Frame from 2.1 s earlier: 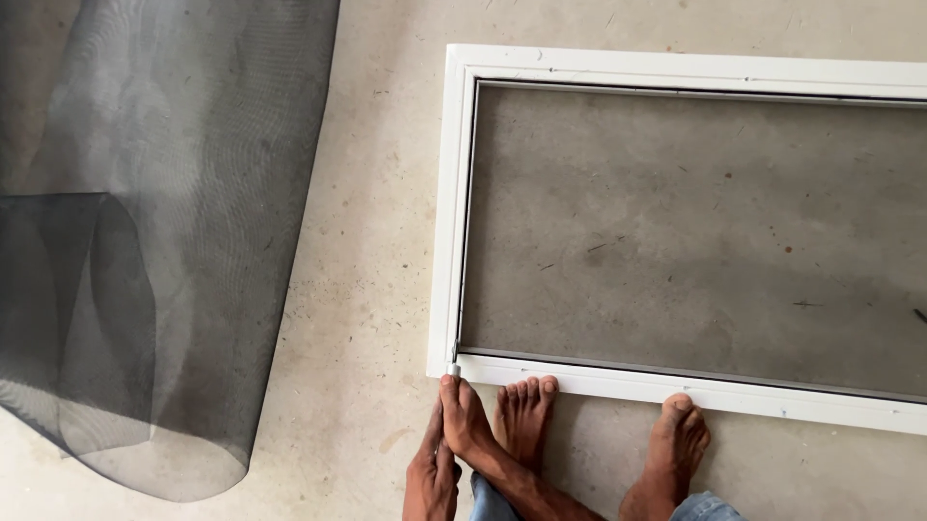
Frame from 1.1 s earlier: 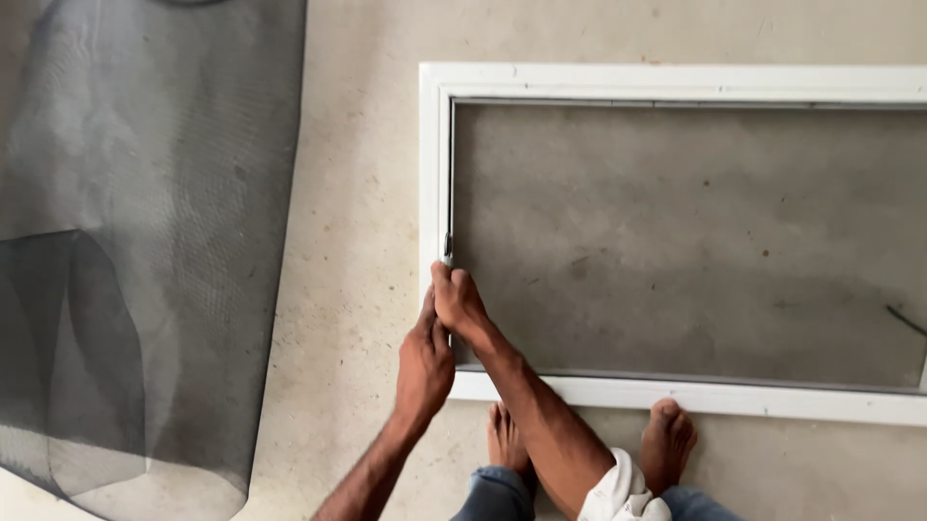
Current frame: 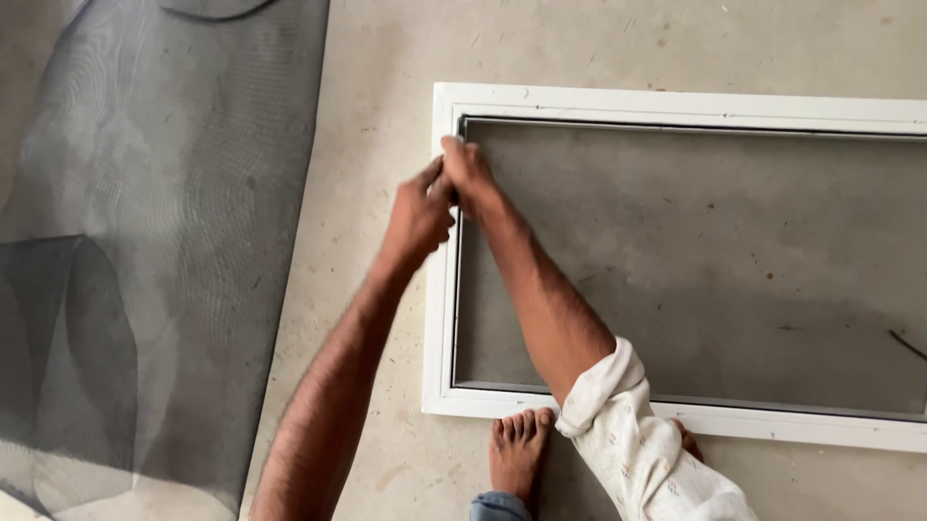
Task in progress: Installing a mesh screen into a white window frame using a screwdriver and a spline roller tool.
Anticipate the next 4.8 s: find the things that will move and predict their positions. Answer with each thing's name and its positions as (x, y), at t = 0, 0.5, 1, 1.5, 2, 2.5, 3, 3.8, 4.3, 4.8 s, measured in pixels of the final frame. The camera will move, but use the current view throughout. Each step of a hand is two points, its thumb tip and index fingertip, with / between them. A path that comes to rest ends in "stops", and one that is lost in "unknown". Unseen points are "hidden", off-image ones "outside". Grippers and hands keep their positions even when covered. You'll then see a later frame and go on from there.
wooden-handled spline roller: (458, 153) (444, 158) (442, 201) (430, 264) (445, 327) (440, 292) (450, 132) (444, 326) (437, 403) (472, 167)
left hand: (443, 178)/(442, 157) (496, 292)/(454, 244) (422, 233)/(421, 220) (405, 302)/(413, 274) (415, 371)/(422, 340) (422, 342)/(420, 313) (450, 167)/(444, 155) (436, 380)/(422, 341) (431, 456)/(416, 418) (485, 198)/(464, 180)
right hand: (448, 138)/(444, 171) (438, 131)/(432, 148) (438, 185)/(425, 211) (423, 241)/(413, 273) (433, 304)/(426, 333) (429, 276)/(426, 308) (438, 128)/(440, 157) (438, 300)/(438, 330) (431, 372)/(429, 401) (468, 156)/(462, 181)

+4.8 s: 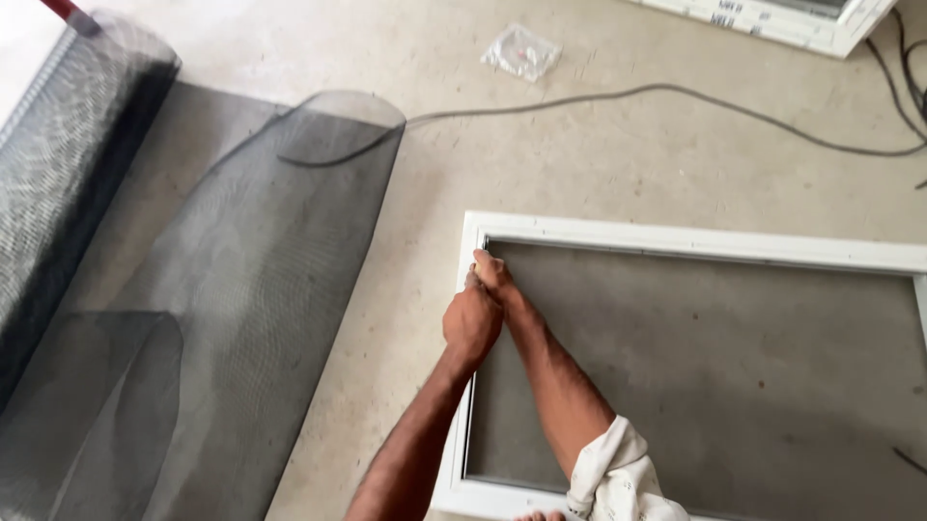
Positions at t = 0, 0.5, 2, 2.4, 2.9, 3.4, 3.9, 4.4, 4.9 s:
white window frame with mesh screen: (701, 379) (701, 379) (701, 379) (701, 379) (701, 379) (701, 379) (701, 379) (701, 379) (668, 363)
wooden-handled spline roller: (478, 271) (464, 308) (502, 446) (504, 462) (536, 460) (691, 488) (747, 495) outside outside
left hand: (490, 291)/(473, 278) (460, 331)/(446, 311) (460, 472)/(443, 439) (472, 467)/(479, 442) (542, 488)/(522, 453) (667, 510)/(672, 476) (566, 505)/(565, 467) (551, 500)/(543, 463) (524, 494)/(536, 460)
right hand: (474, 264)/(469, 284) (448, 269)/(452, 288) (502, 458)/(495, 437) (502, 476)/(502, 458) (545, 485)/(551, 469) (714, 514)/(709, 488) (754, 512)/(772, 502) outside outside

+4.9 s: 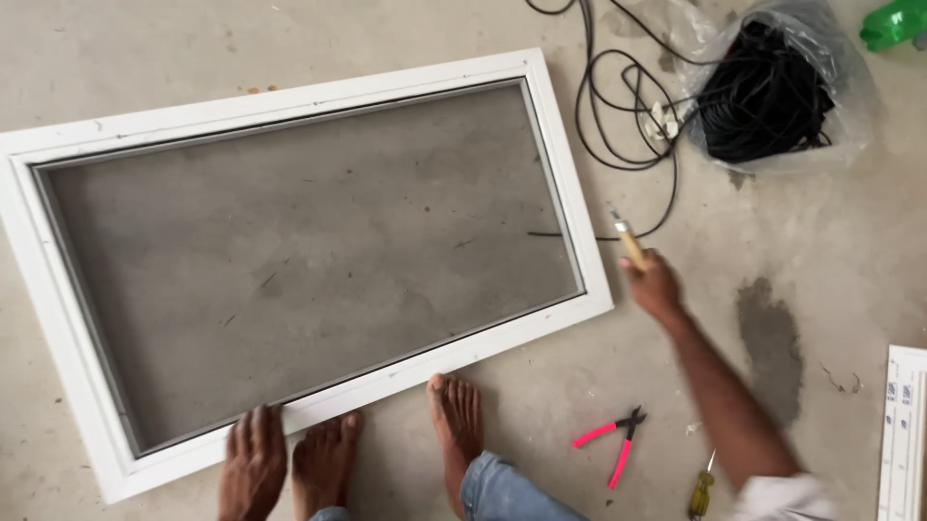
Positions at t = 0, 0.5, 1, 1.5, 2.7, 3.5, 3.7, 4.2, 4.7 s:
white window frame with mesh screen: (319, 258) (293, 262) (319, 244) stops
wooden-handled spline roller: (636, 255) (576, 307) (567, 371) (568, 371) (561, 364) (557, 269) (563, 226) (552, 197) (546, 165)
left hand: (275, 437)/(274, 399) (184, 437)/(176, 401) (325, 389)/(337, 356) (550, 359)/(542, 339) (564, 338)/(557, 359) (548, 238)/(544, 271) (553, 190)/(556, 229) (540, 167)/(546, 203) (530, 137)/(542, 167)
right hand: (619, 262)/(637, 262) (567, 314)/(570, 322) (562, 377)/(562, 392) (562, 367)/(565, 388) (566, 359)/(560, 380) (558, 267)/(553, 281) (562, 216)/(558, 240) (552, 178)/(548, 205) (541, 143)/(535, 167)

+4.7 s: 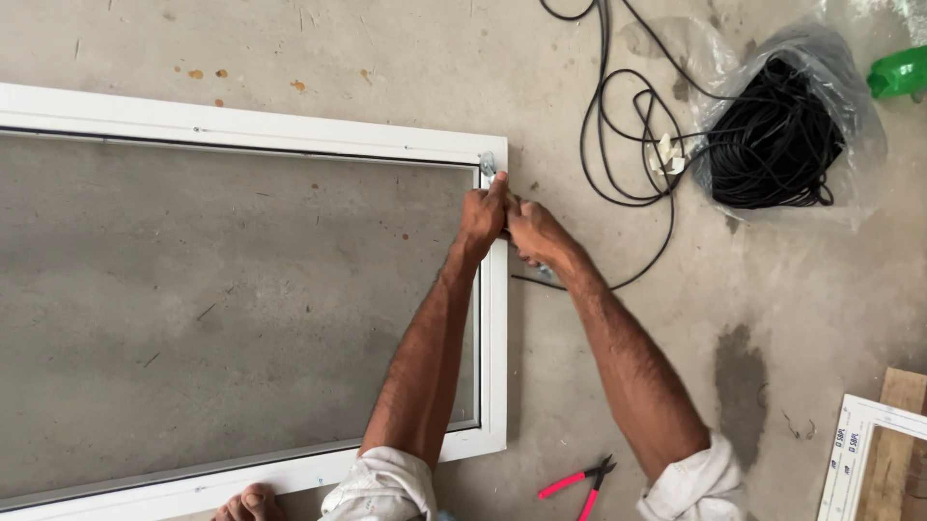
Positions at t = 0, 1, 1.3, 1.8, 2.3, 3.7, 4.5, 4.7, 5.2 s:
white window frame with mesh screen: (225, 311) (225, 311) (225, 311) (225, 311) (225, 311) (225, 311) (148, 223) (140, 232) (131, 244)
wooden-handled spline roller: (516, 213) (508, 378) (497, 472) (488, 446) (490, 224) (496, 398) (503, 259) (506, 314) (509, 386)
left hand: (500, 173)/(512, 208) (505, 351)/(505, 352) (492, 428)/(491, 464) (484, 405)/(479, 429) (487, 197)/(487, 202) (493, 358)/(487, 375) (173, 409)/(174, 414) (167, 418)/(169, 416) (161, 428)/(159, 429)
right hand: (511, 193)/(502, 215) (501, 392)/(499, 375) (483, 477)/(498, 460) (471, 461)/(489, 446) (476, 239)/(479, 259) (488, 407)/(495, 418) (488, 272)/(501, 267) (497, 325)/(507, 312) (504, 389)/(520, 381)

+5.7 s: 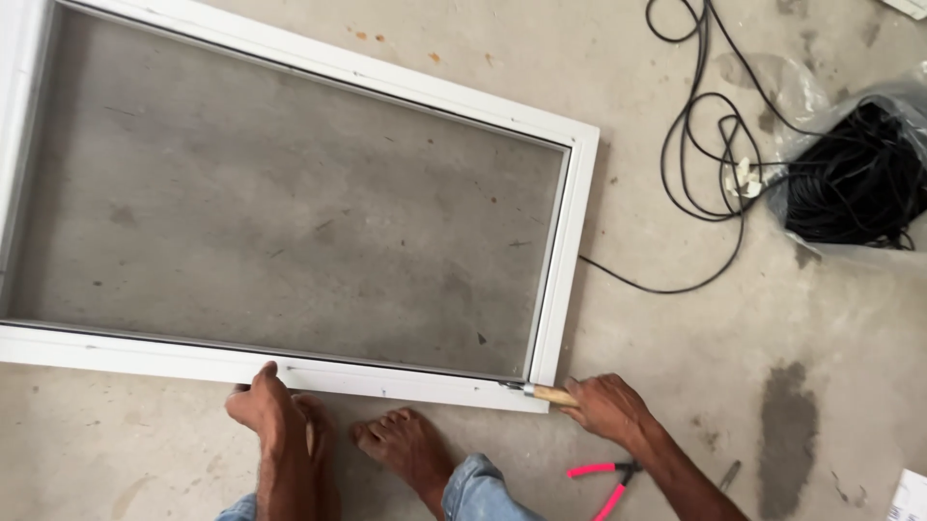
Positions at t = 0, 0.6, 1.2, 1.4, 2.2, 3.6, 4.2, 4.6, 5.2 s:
white window frame with mesh screen: (293, 211) (296, 180) (303, 165) (307, 123) (314, 149) (337, 200) stops
wooden-handled spline roller: (559, 397) (583, 110) (606, 112) (625, 174) (517, 407) (529, 438) (519, 435) (518, 422) (533, 328)
left hand: (269, 365)/(266, 369) (386, 359)/(385, 377) (365, 330)/(354, 333) (280, 311)/(270, 292) (122, 238)/(101, 260) (502, 413)/(492, 401) (520, 402)/(505, 439) (521, 396)/(506, 420) (524, 289)/(523, 331)
right hand: (562, 416)/(576, 400) (565, 118)/(590, 96) (587, 122)/(599, 129) (601, 181)/(610, 195) (495, 409)/(495, 420) (527, 431)/(519, 453) (519, 447)/(514, 451) (517, 431)/(513, 427) (538, 308)/(514, 325)

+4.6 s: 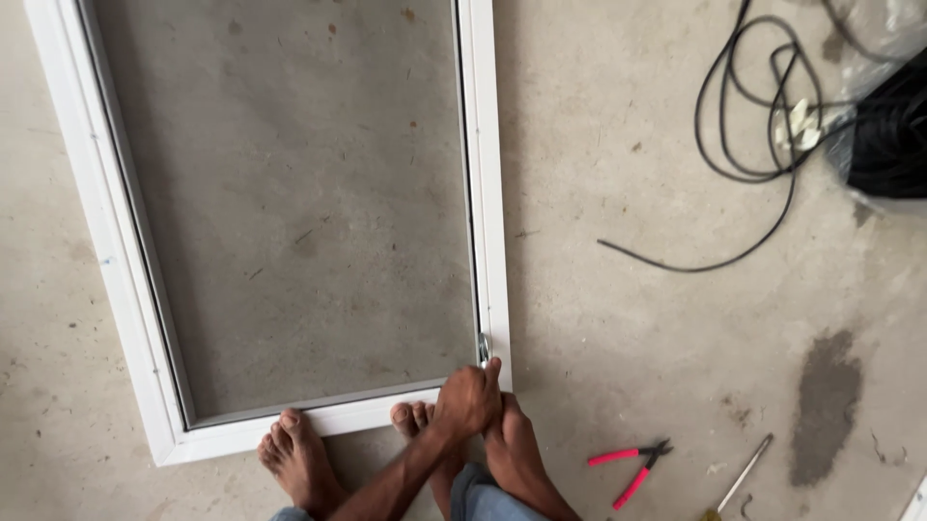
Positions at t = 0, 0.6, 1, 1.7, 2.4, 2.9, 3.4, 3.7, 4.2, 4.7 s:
wooden-handled spline roller: (495, 395) (509, 304) (511, 349) (497, 393) (489, 361) (478, 236) (476, 84) outside outside outside
left hand: (501, 370)/(488, 390) (502, 262)/(504, 305) (499, 308)/(507, 344) (495, 361)/(491, 406) (489, 327)/(484, 367) (479, 188)/(478, 220) (493, 50)/(489, 66) outside (484, 87)/(482, 26) (492, 71)/(480, 12)
right hand: (490, 406)/(489, 400) (510, 286)/(489, 301) (509, 334)/(488, 329) (482, 402)/(496, 380) (475, 371)/(487, 349) (460, 234)/(467, 240) (444, 72)/(444, 92) outside outside outside

